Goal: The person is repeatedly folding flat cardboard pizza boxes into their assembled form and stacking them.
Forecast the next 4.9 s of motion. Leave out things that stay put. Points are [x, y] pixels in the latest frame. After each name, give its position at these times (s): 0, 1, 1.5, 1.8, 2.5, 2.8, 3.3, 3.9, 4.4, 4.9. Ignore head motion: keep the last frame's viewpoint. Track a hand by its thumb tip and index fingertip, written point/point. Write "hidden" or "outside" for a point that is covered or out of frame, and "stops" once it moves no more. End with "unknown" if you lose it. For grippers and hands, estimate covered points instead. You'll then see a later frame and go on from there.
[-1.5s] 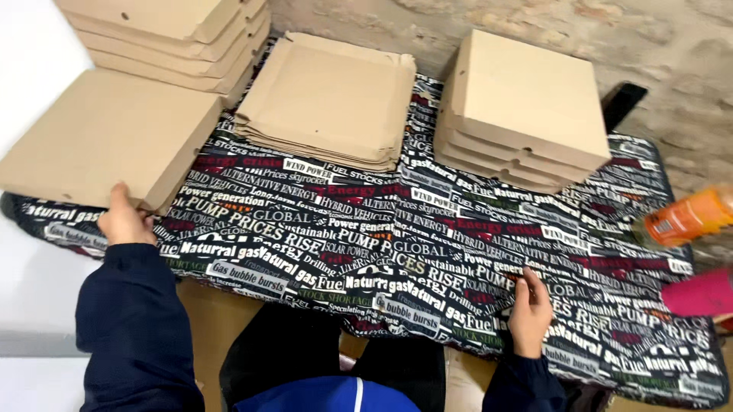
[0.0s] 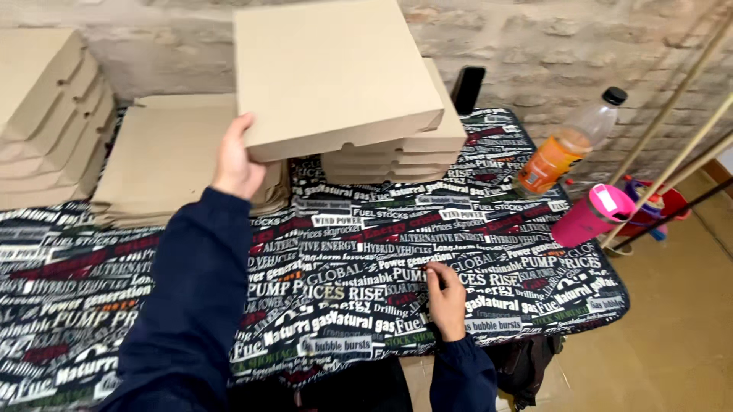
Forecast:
brown cardboard pizza box: [334, 76] [387, 88] [391, 82] [394, 82] [385, 110] [379, 114] [386, 107] [313, 178] [273, 293] [304, 276]
left hand: [254, 114]/[259, 109] [340, 130]/[331, 118] [363, 139]/[337, 111] [361, 135]/[346, 106] [329, 150]/[320, 128] [332, 160]/[303, 134] [332, 166]/[306, 136] [169, 288]/[137, 239] [173, 357]/[164, 318] [262, 335]/[227, 300]
right hand: [430, 271]/[427, 265] [428, 269]/[423, 262] [428, 268]/[423, 262] [428, 268]/[423, 263] [444, 231]/[467, 214] [422, 169]/[443, 132] [448, 156]/[470, 137] [393, 259]/[377, 238] [260, 411]/outside [423, 337]/[428, 328]

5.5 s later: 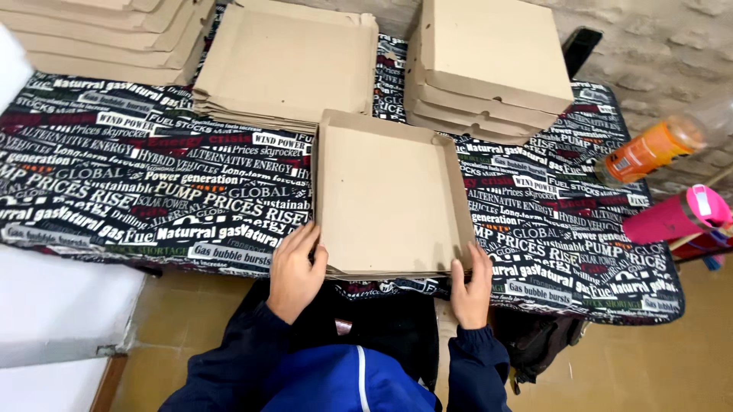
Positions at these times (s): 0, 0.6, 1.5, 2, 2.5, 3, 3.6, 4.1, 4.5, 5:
brown cardboard pizza box: [389, 197] [385, 199] [389, 205] [387, 231] [421, 248] [410, 229] [432, 210] [436, 200] [435, 202] [423, 215]
left hand: [322, 247]/[319, 223] [326, 276]/[310, 245] [311, 270]/[308, 245] [275, 192]/[259, 173] [308, 228]/[328, 216] [324, 230]/[325, 216] [318, 220]/[307, 191] [307, 218]/[305, 201] [314, 223]/[308, 205] [308, 235]/[300, 213]
right hand: [456, 261]/[467, 243] [442, 273]/[447, 272] [386, 293]/[385, 268] [453, 291]/[439, 283] [470, 315]/[486, 296] [549, 302]/[494, 252] [482, 272]/[493, 261] [491, 259]/[501, 253] [493, 260]/[505, 254] [485, 263]/[496, 255]

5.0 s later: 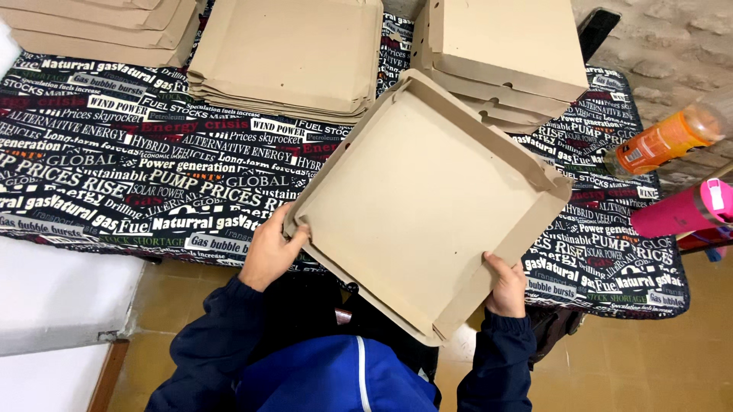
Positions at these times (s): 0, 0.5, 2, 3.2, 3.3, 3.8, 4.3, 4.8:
brown cardboard pizza box: [426, 206] [397, 236] [417, 187] [385, 242] [389, 233] [372, 201] [379, 214] [370, 223]
left hand: [307, 227]/[299, 203] [314, 213]/[320, 192] [292, 216]/[286, 190] [287, 199]/[302, 208] [274, 192]/[290, 200] [257, 212]/[276, 212] [255, 177]/[293, 195] [267, 194]/[286, 209]
right hand: [488, 255]/[500, 248] [498, 233]/[495, 230] [487, 236]/[499, 230] [508, 210]/[470, 191] [522, 210]/[483, 184] [444, 240]/[437, 220] [497, 219]/[487, 208] [494, 208]/[463, 199]

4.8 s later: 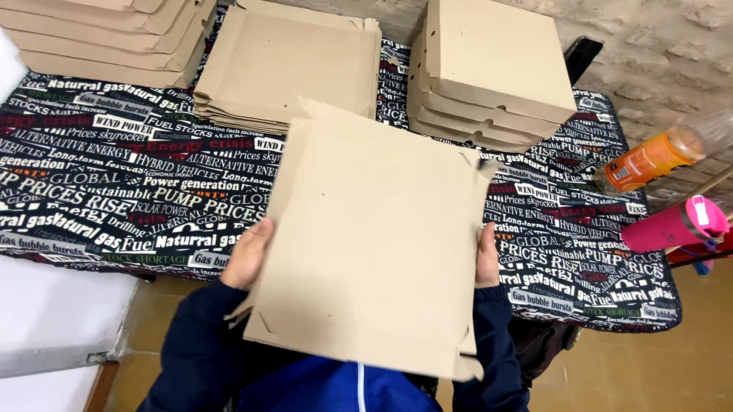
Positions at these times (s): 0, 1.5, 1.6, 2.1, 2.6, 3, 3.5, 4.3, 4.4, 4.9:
brown cardboard pizza box: [371, 238] outside outside [277, 47] [284, 48] [301, 81] stops
brown cardboard pizza box: [502, 59] [502, 59] [502, 59] [502, 59] [502, 59] [502, 59] [506, 58] [420, 156] [418, 155] [311, 158]
left hand: [271, 211]/[289, 225] outside outside [221, 105]/[220, 113] [244, 114]/[243, 120] [268, 163]/[260, 163] [263, 194]/[262, 191] [372, 207]/[355, 185] [350, 210]/[338, 190] [159, 224]/[135, 185]
right hand: [491, 223]/[460, 214] [408, 22]/[401, 22] [383, 40]/[384, 40] [360, 108]/[375, 94] [353, 125]/[354, 118] [429, 107]/[449, 80] [471, 112]/[486, 89] [436, 233]/[448, 209] [463, 227]/[483, 210] [474, 243]/[466, 252]

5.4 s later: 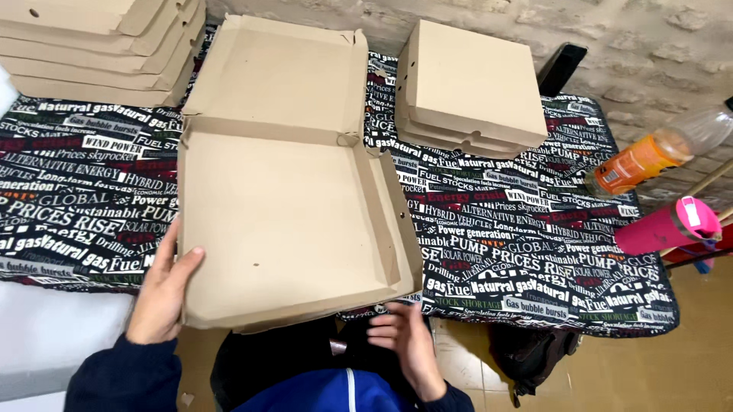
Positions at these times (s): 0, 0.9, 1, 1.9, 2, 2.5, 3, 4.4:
brown cardboard pizza box: [292, 223] [321, 233] [319, 231] [340, 219] [338, 223] [342, 223] [346, 228] [385, 249]
left hand: [198, 250]/[179, 218] [226, 251]/[213, 240] [207, 266]/[203, 264] [262, 275]/[243, 249] [260, 276]/[247, 253] [257, 274]/[246, 250] [260, 286]/[245, 261] [281, 265]/[272, 245]
right hand: [420, 303]/[385, 306] [415, 288]/[422, 272] [415, 284]/[421, 271] [440, 294]/[432, 275] [439, 297]/[428, 280] [418, 301]/[415, 288] [439, 316]/[444, 286] [443, 310]/[452, 301]

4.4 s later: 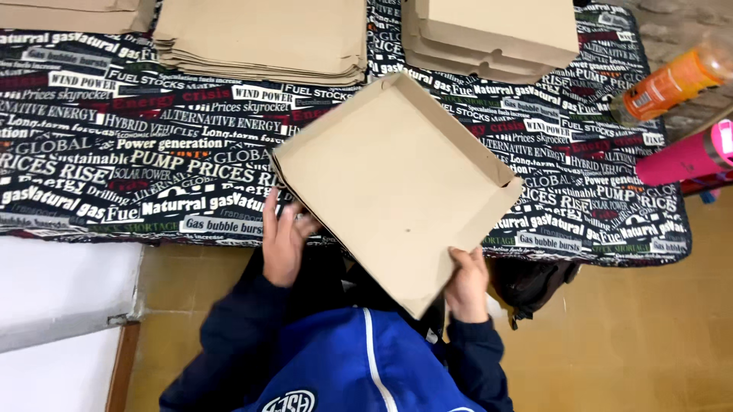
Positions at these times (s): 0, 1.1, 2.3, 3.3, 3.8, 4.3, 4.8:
brown cardboard pizza box: [396, 189] [416, 195] [356, 166] [360, 161] [382, 173] [391, 172] [389, 177]
left hand: [286, 210]/[274, 189] [310, 213]/[306, 197] [291, 214]/[290, 207] [324, 215]/[317, 202] [289, 186]/[271, 165] [303, 209]/[284, 179] [278, 201]/[283, 180]
right hand: [455, 249]/[463, 239] [492, 245]/[507, 224] [466, 225]/[463, 209] [403, 248]/[398, 234] [451, 253]/[446, 243] [464, 246]/[463, 234] [476, 253]/[472, 245]

